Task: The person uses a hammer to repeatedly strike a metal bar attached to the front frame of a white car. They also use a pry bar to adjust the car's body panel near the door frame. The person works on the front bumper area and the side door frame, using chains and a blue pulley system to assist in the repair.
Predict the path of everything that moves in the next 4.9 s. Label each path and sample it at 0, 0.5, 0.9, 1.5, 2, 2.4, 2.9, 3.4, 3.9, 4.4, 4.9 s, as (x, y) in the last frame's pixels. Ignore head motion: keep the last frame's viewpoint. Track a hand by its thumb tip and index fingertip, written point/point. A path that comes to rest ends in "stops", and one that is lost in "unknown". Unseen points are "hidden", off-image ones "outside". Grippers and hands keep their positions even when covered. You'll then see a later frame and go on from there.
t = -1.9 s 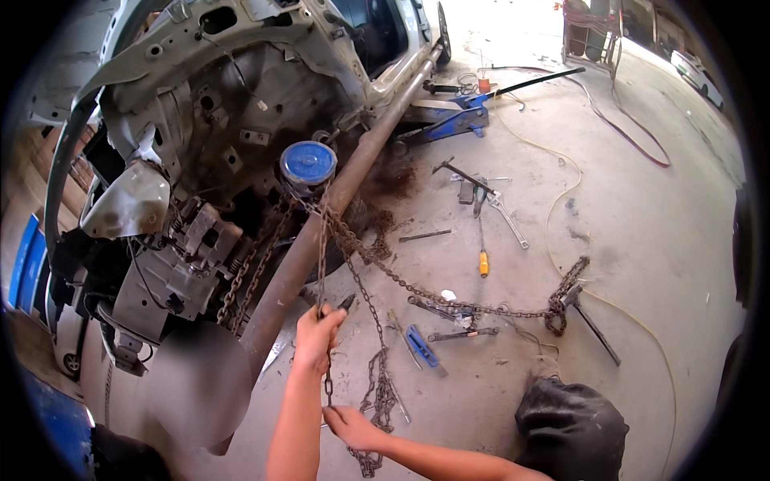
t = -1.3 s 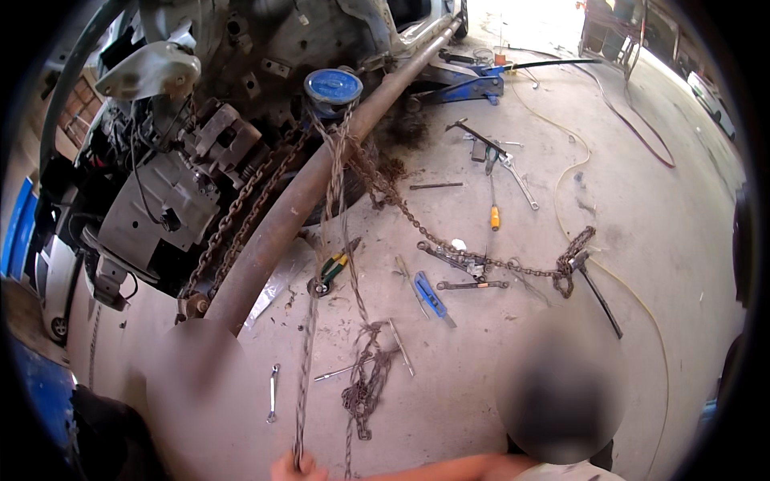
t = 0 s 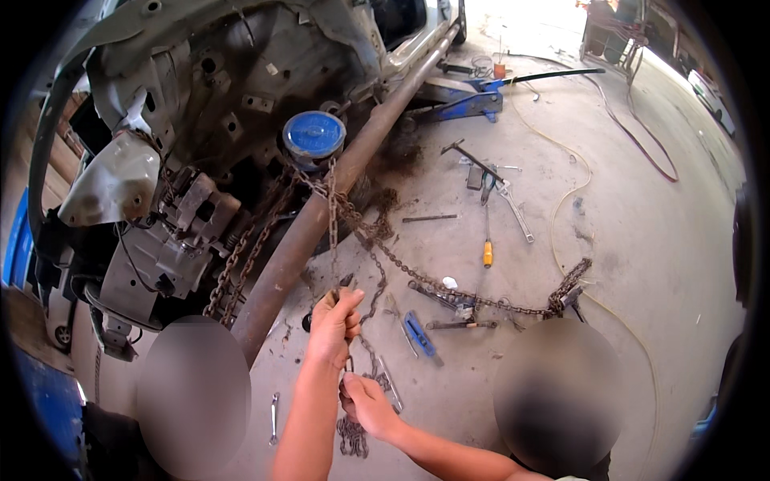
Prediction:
thin hand chain of the blue hoist: (342, 315) (374, 317) (358, 365) (339, 390) (353, 348) (327, 406) (337, 363) (320, 400) (329, 360) (327, 361) (340, 380)
left hand: (358, 290)/(348, 300) (343, 410)/(379, 444) (356, 468)/(340, 473) outside (344, 414)/(333, 417) outside (331, 403)/(338, 408) outside (282, 396)/(326, 409) (320, 460)/(311, 458) outside
right hand: (347, 373)/(347, 398) (373, 349)/(357, 379) (333, 315)/(322, 344) outside (335, 262)/(316, 290) outside (338, 455)/(327, 474) (297, 456)/(291, 478) outside (317, 353)/(300, 379) outside

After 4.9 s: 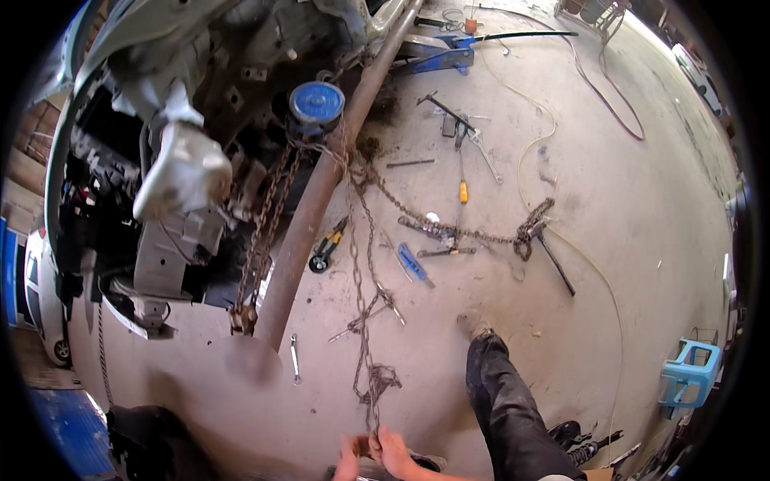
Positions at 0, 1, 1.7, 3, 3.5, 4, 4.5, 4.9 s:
thin hand chain of the blue hoist: (361, 307) (356, 300) (353, 274) (379, 268) stops
left hand: (344, 430)/(368, 432) (365, 433)/(363, 440) (369, 296)/(368, 295) (439, 304)/(427, 308) (516, 155)/(506, 162) (571, 97)/(565, 104) (601, 124)/(604, 133) (493, 104)/(489, 105)
right hand: (381, 428)/(373, 448) (364, 365)/(362, 389) (355, 216)/(342, 236) (486, 239)/(488, 243) (500, 150)/(501, 159) (511, 138)/(516, 145) (484, 122)/(486, 125) (447, 124)/(449, 120)

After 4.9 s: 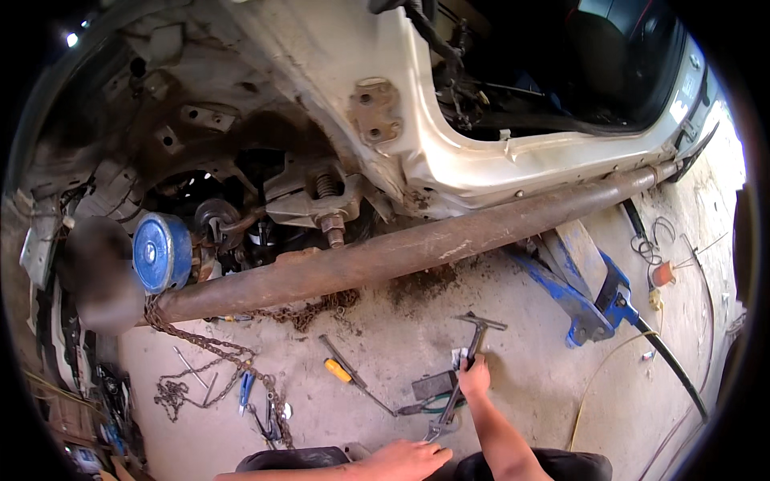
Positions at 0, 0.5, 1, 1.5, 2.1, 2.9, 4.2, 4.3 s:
left hand: (435, 470)/(437, 462) (428, 477)/(429, 468) (425, 473)/(426, 465) (432, 451)/(432, 445) (448, 476)/(445, 468) (423, 442)/(423, 435) (413, 468)/(410, 463) (413, 468)/(410, 463)

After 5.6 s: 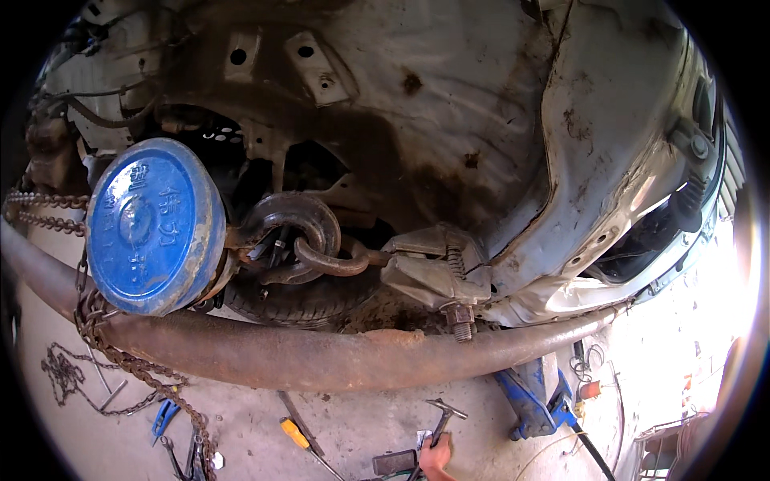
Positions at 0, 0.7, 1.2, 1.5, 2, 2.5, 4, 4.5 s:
metal body hammer: (439, 427) (436, 427) (432, 418) (451, 414) (501, 414) (507, 410) (581, 323) (597, 337)
left hand: outside outside outside outside (503, 472)/(516, 461) (510, 367)/(533, 331) unknown
right hand: (428, 438)/(438, 438) (425, 438)/(436, 438) (417, 431)/(430, 430) (449, 427)/(456, 424) (512, 431)/(516, 430) (516, 444)/(513, 439) (585, 361)/(572, 367) (587, 370)/(573, 376)

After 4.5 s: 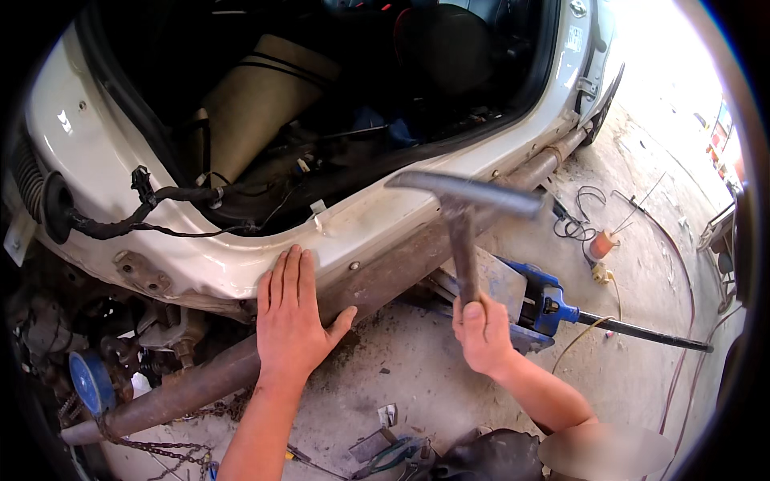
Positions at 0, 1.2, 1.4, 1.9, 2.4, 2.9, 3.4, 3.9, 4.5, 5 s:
metal body hammer: (462, 240) (412, 254) (398, 252) (393, 256) (382, 256) (388, 284) (391, 276) (428, 306) (376, 268) (461, 313)
right hand: (461, 304)/(457, 313) (427, 301)/(429, 311) (420, 298)/(423, 311) (409, 300)/(411, 312) (395, 311)/(396, 322) (388, 334)/(394, 334) (396, 319)/(399, 323) (398, 341)/(411, 340) (397, 323)/(405, 325) (414, 332)/(417, 334)

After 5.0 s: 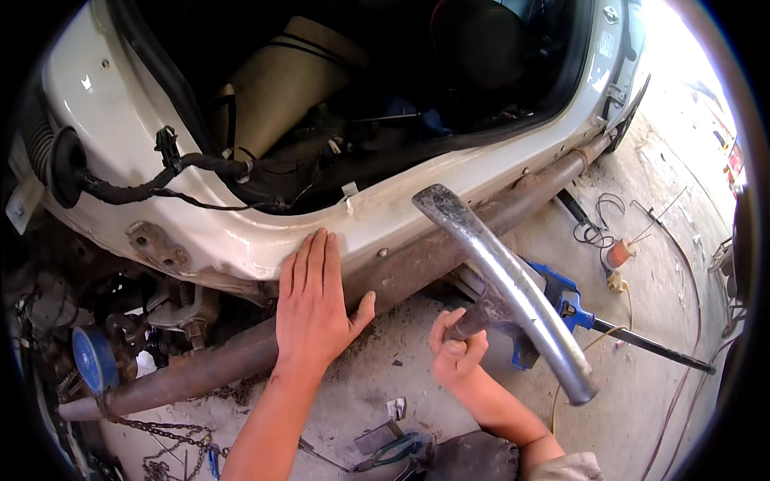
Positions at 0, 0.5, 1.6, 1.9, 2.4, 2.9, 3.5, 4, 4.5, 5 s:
metal body hammer: (484, 310) (415, 265) (432, 289) (452, 287) (421, 274) (393, 267) (381, 278) (397, 273) (414, 273) (446, 269)
left hand: (366, 298)/(329, 241) (362, 296)/(320, 239) (359, 294)/(320, 239) (357, 292)/(319, 238) (355, 294)/(316, 242) (347, 306)/(320, 258) (325, 340)/(304, 305) stops
right hand: (437, 327)/(438, 329) (419, 320)/(423, 329) (417, 326)/(419, 333) (428, 323)/(434, 328) (421, 321)/(430, 329) (401, 318)/(408, 326) (391, 330)/(398, 339) (402, 320)/(408, 332) (411, 315)/(417, 322) (428, 311)/(432, 319)

